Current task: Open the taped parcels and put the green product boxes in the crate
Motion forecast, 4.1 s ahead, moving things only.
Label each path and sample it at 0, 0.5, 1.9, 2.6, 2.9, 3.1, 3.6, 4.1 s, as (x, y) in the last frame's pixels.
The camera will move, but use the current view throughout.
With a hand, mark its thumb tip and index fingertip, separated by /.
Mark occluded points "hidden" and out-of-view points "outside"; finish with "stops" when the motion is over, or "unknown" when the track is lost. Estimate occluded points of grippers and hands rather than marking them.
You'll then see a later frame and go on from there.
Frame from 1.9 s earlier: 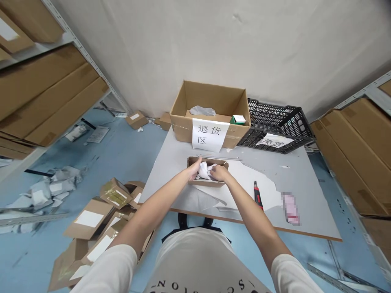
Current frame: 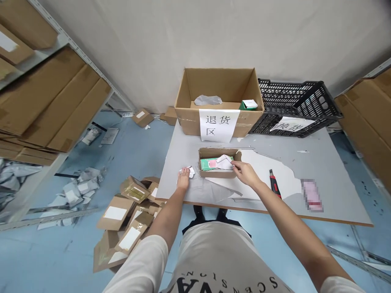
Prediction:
folded white packing paper: (224, 162) (221, 162) (222, 155) (182, 177) stops
left hand: (186, 179)/(188, 169) (191, 188)/(191, 172) (220, 153)/(220, 148) (175, 178)/(176, 176) (178, 180)/(179, 178) (174, 179)/(174, 176) (208, 166)/(209, 161) (213, 167)/(211, 172)
right hand: (234, 167)/(229, 163) (230, 163)/(227, 160) (226, 154)/(222, 141) (230, 162)/(224, 157) (229, 167)/(222, 162) (231, 166)/(224, 159) (229, 169)/(225, 160) (229, 169)/(224, 160)

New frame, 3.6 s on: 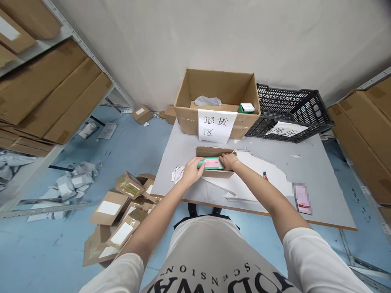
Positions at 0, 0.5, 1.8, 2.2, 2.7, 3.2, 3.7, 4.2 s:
green product box: (211, 164) (211, 164) (216, 160) (218, 155) (221, 154) (265, 149) (261, 169) (254, 175)
left hand: (204, 164)/(206, 159) (209, 166)/(207, 171) (213, 171)/(208, 161) (220, 167)/(219, 151) (220, 164)/(216, 148) (257, 169)/(256, 131) (253, 192)/(251, 172) (255, 184)/(247, 167)
right hand: (225, 169)/(221, 160) (224, 168)/(220, 160) (223, 165)/(218, 156) (219, 164)/(211, 150) (226, 169)/(231, 137) (263, 164)/(272, 139) (262, 178)/(267, 165) (253, 185)/(255, 169)

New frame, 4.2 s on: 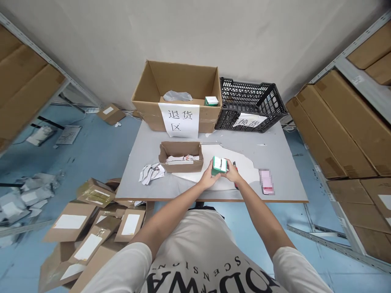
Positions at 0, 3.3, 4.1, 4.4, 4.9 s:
right hand: (218, 176)/(221, 160) (223, 157)/(222, 159) (222, 157)/(223, 158) (229, 162)/(226, 160) (221, 170)/(218, 164)

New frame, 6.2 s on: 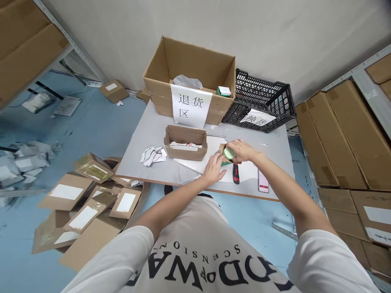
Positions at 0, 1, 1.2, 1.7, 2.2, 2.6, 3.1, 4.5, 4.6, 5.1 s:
green product box: (225, 158) (224, 156) (224, 156) (221, 155) (232, 151) stops
light green bottle: (229, 152) (231, 148) (234, 145) (243, 138) (241, 140) (226, 148) (208, 150) (196, 156) (196, 155) (196, 151)
left hand: (226, 171)/(226, 155) (227, 164)/(219, 148) (227, 164)/(219, 149) (228, 165)/(215, 151) (221, 146)/(235, 151) (217, 141)/(227, 143) (204, 147)/(207, 147) (192, 156)/(196, 145) (193, 157)/(194, 144) (199, 162)/(190, 145)
right hand: (233, 159)/(228, 150) (237, 155)/(232, 143) (242, 151)/(237, 137) (254, 143)/(250, 127) (252, 151)/(251, 131) (234, 170)/(240, 159) (226, 168)/(224, 153) (205, 159)/(201, 155) (205, 158)/(201, 154) (194, 163)/(206, 147)

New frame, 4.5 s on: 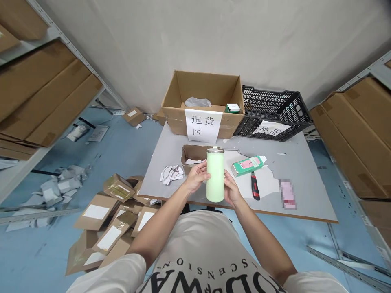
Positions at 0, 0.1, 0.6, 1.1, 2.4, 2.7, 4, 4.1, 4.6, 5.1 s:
small open cardboard parcel: (195, 158) (195, 158) (195, 158) (195, 158) (195, 158) (195, 158) (195, 158) (195, 158) (201, 162) (201, 167)
light green bottle: (215, 175) (215, 174) (214, 171) (217, 174) (235, 179) (248, 182) (246, 186) stops
left hand: (212, 177)/(213, 164) (212, 177)/(211, 163) (218, 181)/(208, 165) (221, 188)/(212, 169) (231, 195)/(227, 176) (227, 196)/(226, 179) (202, 185)/(203, 177) (201, 185)/(202, 177) (189, 158)/(191, 155) (192, 177)/(184, 158)
right hand: (224, 178)/(219, 173) (224, 177)/(218, 172) (214, 183)/(224, 165) (220, 176)/(224, 166) (234, 186)/(240, 170) (244, 188)/(254, 176) (249, 194)/(263, 185) (257, 198)/(276, 192) (220, 164)/(213, 159) (215, 174)/(211, 160)

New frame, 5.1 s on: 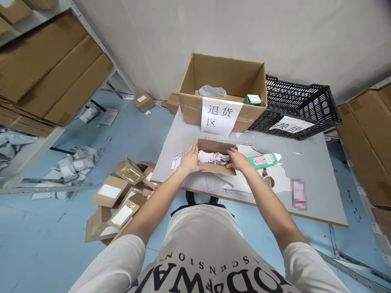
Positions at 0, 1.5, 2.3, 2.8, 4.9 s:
small open cardboard parcel: (215, 159) (217, 155) (218, 156) (218, 161) (217, 150)
crumpled printed paper wad: (212, 158) (203, 156) (211, 150) (218, 139) (176, 154)
left hand: (206, 168)/(199, 148) (207, 168)/(197, 148) (209, 158)/(204, 141) (219, 145)/(213, 136) (213, 148)/(217, 143)
right hand: (228, 167)/(225, 153) (207, 164)/(206, 157) (215, 152)/(214, 150) (220, 143)/(221, 143) unknown

